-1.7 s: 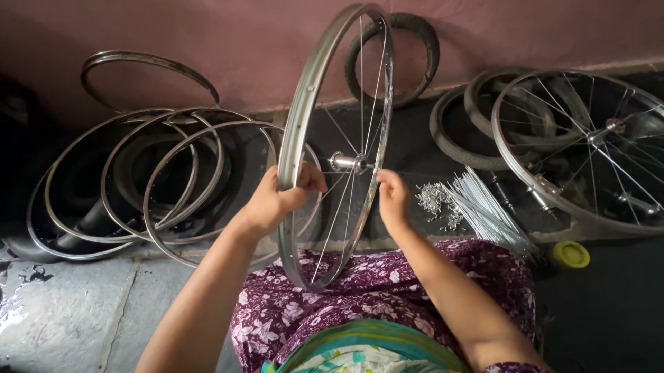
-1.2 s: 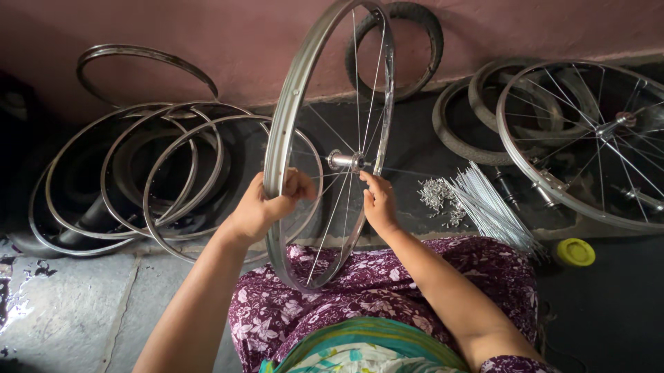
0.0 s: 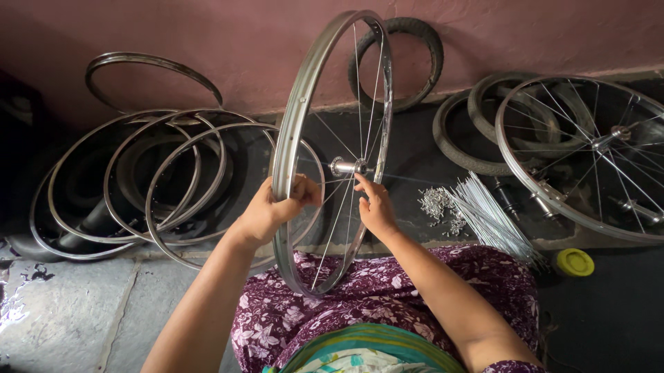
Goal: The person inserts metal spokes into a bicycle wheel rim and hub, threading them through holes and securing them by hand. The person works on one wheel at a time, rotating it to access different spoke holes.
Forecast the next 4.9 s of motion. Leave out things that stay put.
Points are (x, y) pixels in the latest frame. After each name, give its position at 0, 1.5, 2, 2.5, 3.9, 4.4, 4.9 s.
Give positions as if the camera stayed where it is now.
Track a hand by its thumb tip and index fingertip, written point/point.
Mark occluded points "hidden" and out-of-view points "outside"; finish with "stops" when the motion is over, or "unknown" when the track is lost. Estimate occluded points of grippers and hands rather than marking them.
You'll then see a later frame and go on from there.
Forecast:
partly laced silver bicycle wheel: (335, 155) (340, 154) (348, 152) (352, 150) (373, 158) (374, 158) (351, 169)
left hand: (298, 210)/(287, 204) (313, 201)/(312, 198) (335, 203)/(342, 203) (351, 191)/(354, 194) (396, 193)/(401, 187) (398, 188)/(404, 195) (390, 202)/(392, 202)
right hand: (363, 200)/(357, 175) (416, 212)/(410, 200) (433, 193)/(438, 195) (445, 188)/(447, 198) (410, 294)/(404, 289) (410, 295)/(404, 292) (396, 310)/(391, 302)

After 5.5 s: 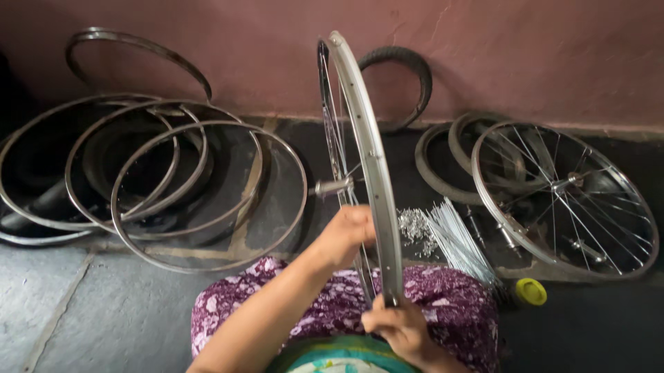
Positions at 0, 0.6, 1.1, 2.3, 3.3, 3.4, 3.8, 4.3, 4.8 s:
left hand: (379, 227)/(384, 234) (387, 224)/(387, 228) (384, 218)/(384, 220) (387, 213)/(389, 210) (392, 198)/(395, 193) (391, 196)/(394, 192) (389, 201)/(390, 198) (388, 199)/(392, 198) (391, 196)/(397, 198)
right hand: (369, 322)/(367, 317) (378, 313)/(377, 308) (376, 310)/(376, 302) (462, 267)/(460, 264) (404, 198)/(400, 187) (402, 196)/(401, 186) (398, 201)/(398, 195) (400, 205)/(394, 196) (416, 230)/(420, 208)

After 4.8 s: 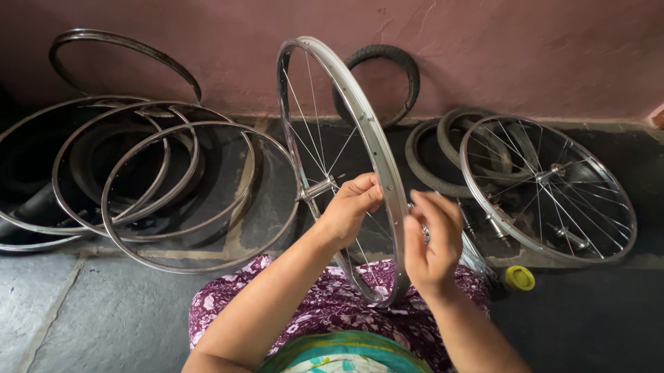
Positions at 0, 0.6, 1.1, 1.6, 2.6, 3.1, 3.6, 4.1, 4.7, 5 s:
partly laced silver bicycle wheel: (343, 172) (346, 172) (345, 172) (344, 172) (346, 170) (347, 169) (320, 154) (312, 135) (323, 134) (329, 133)
left hand: (384, 188)/(390, 190) (383, 191)/(395, 188) (379, 195)/(389, 194) (375, 197)/(383, 197) (379, 192)/(387, 194) (353, 158)/(352, 140) (325, 118)/(297, 40) (259, 94)/(274, 45) (284, 82)/(293, 60) (288, 82)/(293, 70)
right hand: (410, 219)/(413, 197) (396, 286)/(415, 252) (394, 288)/(413, 255) (390, 290)/(407, 257) (377, 288)/(386, 261) (373, 287)/(383, 260) (321, 298)/(324, 258) (342, 285)/(335, 271) (326, 215)/(330, 179) (321, 206)/(328, 170)

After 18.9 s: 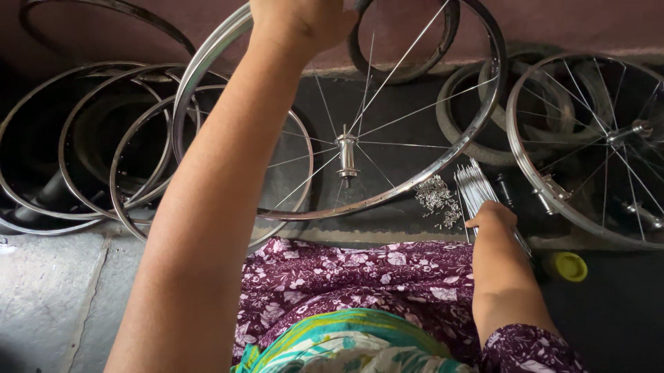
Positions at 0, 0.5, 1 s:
right hand: (464, 228)/(490, 223) (467, 227)/(471, 221) (486, 197)/(494, 195)

